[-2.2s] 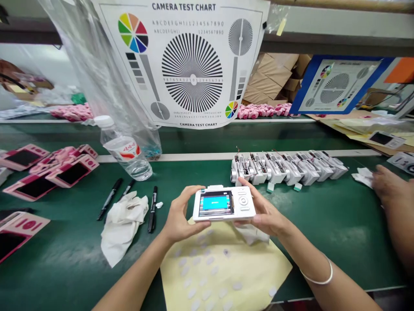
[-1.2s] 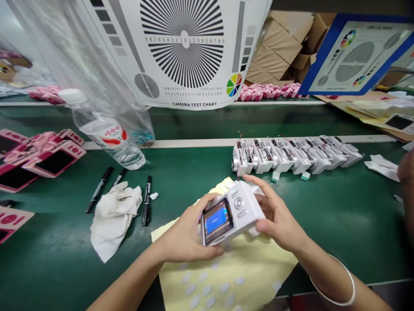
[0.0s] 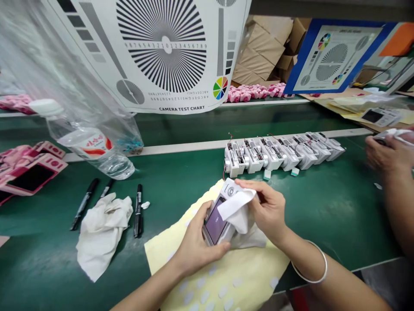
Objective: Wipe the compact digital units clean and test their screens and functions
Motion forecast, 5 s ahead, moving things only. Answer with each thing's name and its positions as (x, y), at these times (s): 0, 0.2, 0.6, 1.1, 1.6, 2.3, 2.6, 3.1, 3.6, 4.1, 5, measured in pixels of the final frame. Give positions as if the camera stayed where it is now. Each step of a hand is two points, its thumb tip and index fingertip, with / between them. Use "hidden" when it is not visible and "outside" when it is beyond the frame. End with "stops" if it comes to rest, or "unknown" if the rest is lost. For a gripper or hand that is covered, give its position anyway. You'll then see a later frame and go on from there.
white compact camera: (221, 214) (220, 213) (228, 216) (222, 216) (235, 232) (225, 211) (226, 230) (215, 219) (213, 220) (217, 224) (217, 200)
smooth white wiping cloth: (243, 216) (240, 219) (270, 210) (247, 226) (268, 242) (260, 230) (253, 234) (253, 218) (253, 232) (255, 238) (255, 238)
left hand: (230, 240)/(222, 205) (228, 240)/(221, 204) (231, 247)/(227, 209) (228, 241)/(219, 203) (220, 260)/(228, 211) (226, 248)/(221, 201) (221, 224)/(224, 215) (213, 209)/(220, 205) (198, 199)/(214, 193) (206, 223)/(211, 194) (213, 217)/(196, 195)
right hand: (242, 194)/(237, 190) (240, 198)/(238, 189) (281, 168)/(273, 178) (238, 195)/(230, 186) (250, 190)/(246, 194) (251, 205)/(245, 203) (233, 197)/(223, 189) (215, 236)/(207, 218) (244, 190)/(236, 186) (231, 209)/(223, 187) (243, 202)/(236, 170)

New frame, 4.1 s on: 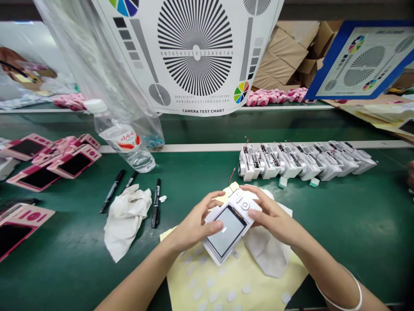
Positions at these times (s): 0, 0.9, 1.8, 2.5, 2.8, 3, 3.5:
white compact camera: (232, 225) (233, 201) (237, 206) (232, 200) (225, 197) (218, 192) (238, 220)
left hand: (223, 223)/(226, 195) (229, 217)/(212, 194) (235, 222)/(220, 200) (229, 214)/(212, 194) (226, 210)/(205, 186) (219, 205)/(198, 184) (224, 229)/(223, 211)
right hand: (246, 212)/(239, 190) (260, 207)/(253, 174) (257, 199)/(250, 179) (257, 198)/(258, 183) (251, 193)/(250, 197) (245, 198)/(246, 203) (261, 220)/(258, 187)

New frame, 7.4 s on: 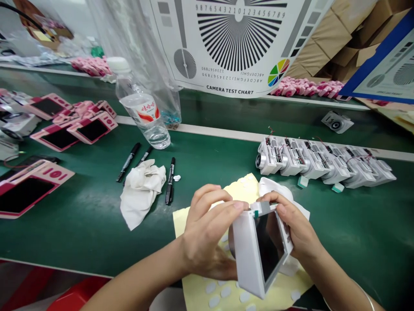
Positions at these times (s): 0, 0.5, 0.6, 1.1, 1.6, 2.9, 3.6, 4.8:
white compact camera: hidden (300, 212) (305, 219) (296, 228) (283, 193) (227, 107) stops
white compact camera: (268, 156) (268, 156) (268, 156) (268, 156) (268, 156) hidden (249, 149) (223, 168)
left hand: (261, 257)/(250, 207) (266, 249)/(245, 191) (265, 249)/(246, 191) (247, 224)/(249, 193) (223, 185)/(233, 175) (217, 175)/(212, 160) (216, 172)/(210, 153) (203, 174)/(215, 156)
right hand: (274, 204)/(263, 206) (324, 259)/(306, 183) (300, 253)/(309, 185) (280, 261)/(302, 202) (271, 212)/(268, 189) (229, 122)/(232, 119) (245, 161)/(249, 152) (250, 219)/(241, 222)

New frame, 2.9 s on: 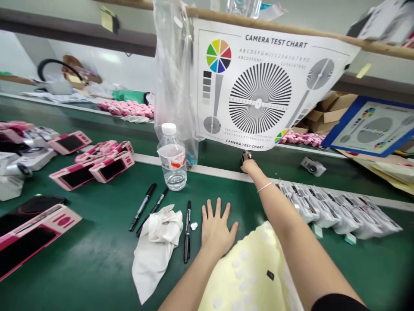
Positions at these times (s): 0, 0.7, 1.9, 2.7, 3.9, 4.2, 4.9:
white compact camera: hidden (267, 197) (274, 228) (293, 236) (294, 235) (289, 238) (290, 239)
small black memory card: (270, 276) (270, 276) hidden (290, 246) (291, 245) (290, 246) hidden
left hand: (237, 222)/(230, 204) (237, 219)/(231, 198) (246, 230)/(246, 207) (274, 248)/(255, 209) (271, 248)/(249, 205) (270, 257)/(247, 210) (270, 248)/(269, 234)
right hand: (241, 166)/(244, 163) (264, 207)/(266, 197) (281, 282)/(270, 286) (297, 246)/(298, 246) (300, 245)/(293, 246) (302, 245)/(294, 246) (299, 245)/(290, 216)

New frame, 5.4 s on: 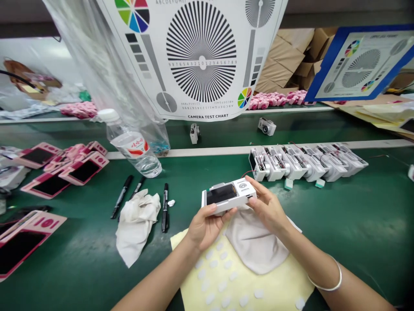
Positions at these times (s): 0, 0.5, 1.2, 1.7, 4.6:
white compact camera: (228, 195) (231, 199) (235, 198) (241, 208) hidden
left hand: (218, 204)/(222, 187) (224, 206)/(226, 192) (230, 228)/(224, 191) (222, 218)/(233, 192) unknown
right hand: (249, 197)/(244, 177) (249, 196)/(246, 181) (258, 197)/(250, 177) (247, 207)/(244, 194) unknown

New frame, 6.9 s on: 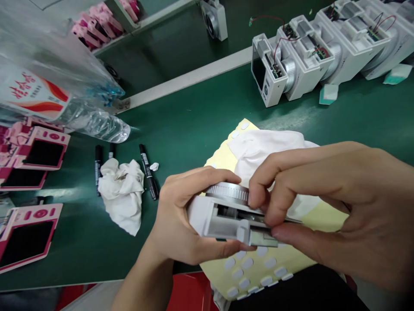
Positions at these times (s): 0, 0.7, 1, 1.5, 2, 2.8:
left hand: (266, 246)/(250, 189) (266, 236)/(251, 189) unknown
right hand: (268, 219)/(276, 232) (262, 213)/(273, 220) unknown

